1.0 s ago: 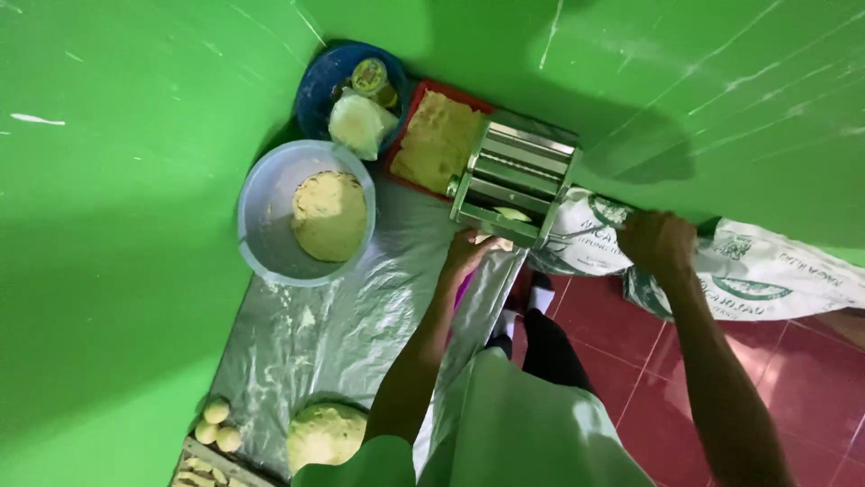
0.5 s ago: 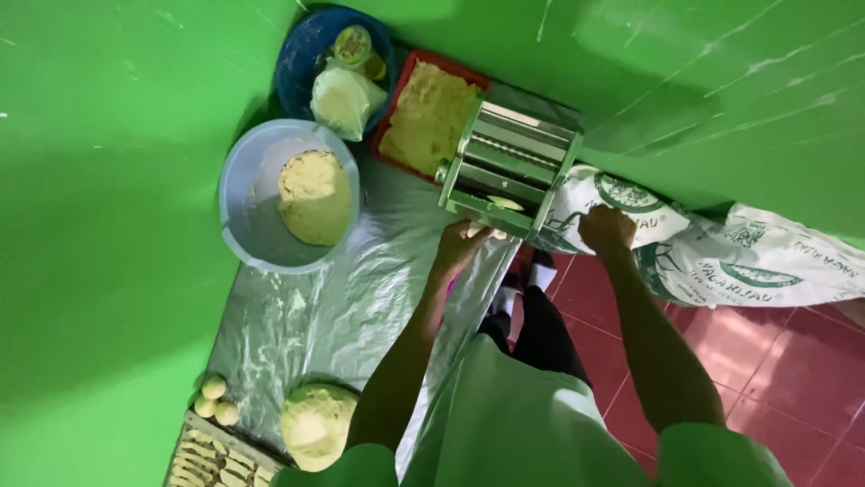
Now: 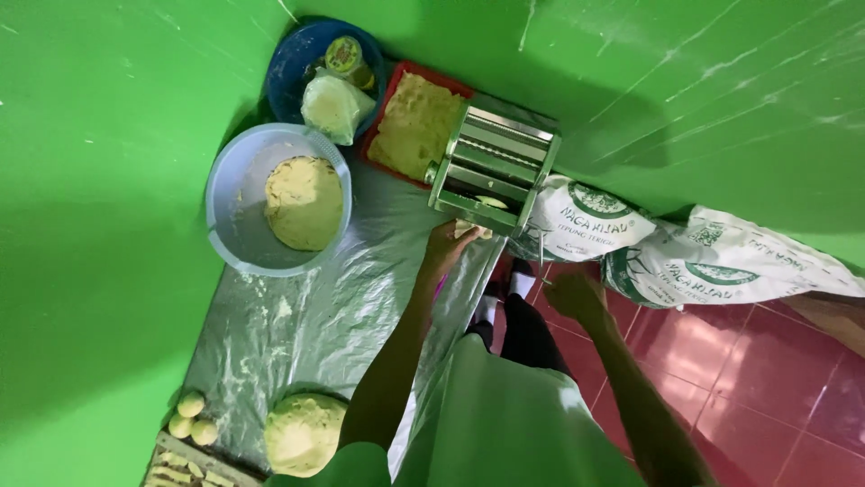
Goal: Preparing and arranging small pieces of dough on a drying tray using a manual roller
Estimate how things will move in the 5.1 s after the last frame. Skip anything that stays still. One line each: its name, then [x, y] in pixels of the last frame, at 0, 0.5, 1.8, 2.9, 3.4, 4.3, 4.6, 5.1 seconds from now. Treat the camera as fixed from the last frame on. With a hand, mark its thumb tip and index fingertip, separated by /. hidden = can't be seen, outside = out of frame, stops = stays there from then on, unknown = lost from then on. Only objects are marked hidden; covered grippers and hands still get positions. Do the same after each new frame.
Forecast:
flattened dough sheet: [474, 229] [469, 235] [469, 241] [395, 381] [329, 446] [308, 438] [290, 428] [272, 421]
pasta roller crank with orange grip: [545, 276] [584, 228] [575, 232] [564, 194] stops
left hand: [473, 232]/[472, 228] [471, 240]/[467, 233] [464, 250]/[465, 242] [394, 400]/[383, 386] [320, 478]/[345, 485] [281, 470]/[297, 455] [276, 458]/[282, 446] [236, 446]/[243, 430]
right hand: [550, 287]/[559, 292] [592, 238]/[601, 236] [586, 243]/[593, 244] [400, 346]/[414, 353] [328, 430]/[340, 414] [292, 415]/[302, 401] [280, 413]/[287, 398] [243, 414]/[249, 395]

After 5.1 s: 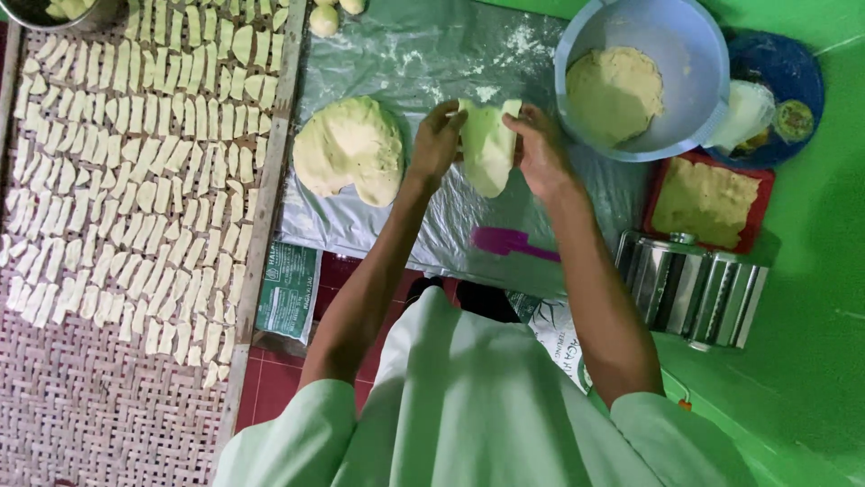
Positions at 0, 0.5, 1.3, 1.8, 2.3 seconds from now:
flattened dough sheet: [488, 146] [471, 144] [474, 149] [474, 163] [480, 157]
left hand: [468, 111]/[466, 108] [448, 161]/[444, 163] [446, 181]/[451, 187] [454, 213]/[450, 230] [433, 217]/[429, 215]
right hand: [506, 116]/[511, 113] [485, 152]/[490, 162] [486, 174]/[480, 187] [480, 181]/[479, 191] [475, 194]/[481, 196]

